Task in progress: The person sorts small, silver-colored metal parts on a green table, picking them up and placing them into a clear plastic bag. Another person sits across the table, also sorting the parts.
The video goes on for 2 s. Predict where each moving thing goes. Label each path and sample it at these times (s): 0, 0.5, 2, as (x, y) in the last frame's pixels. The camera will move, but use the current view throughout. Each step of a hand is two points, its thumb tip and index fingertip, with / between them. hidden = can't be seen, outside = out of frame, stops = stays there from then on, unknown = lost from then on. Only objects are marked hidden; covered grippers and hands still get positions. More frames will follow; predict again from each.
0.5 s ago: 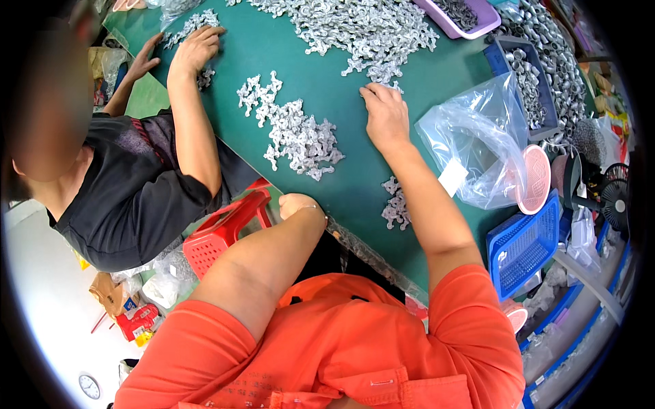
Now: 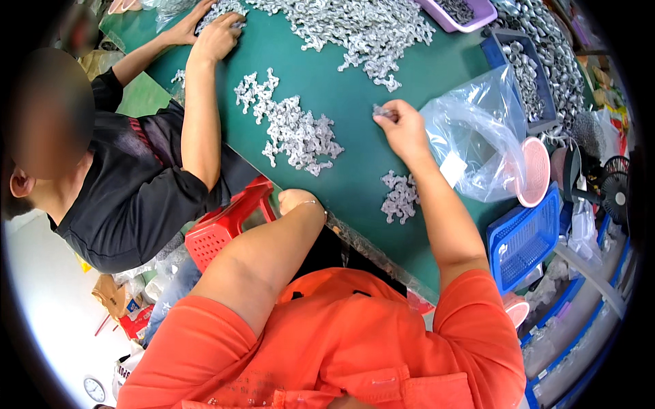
small bunch of silver metal parts: (384, 111) (393, 189) (393, 153)
red plastic stool: (225, 226) (225, 226) (239, 242)
right hand: (376, 118)/(382, 110) (382, 213)/(386, 192) (402, 154)/(399, 142)

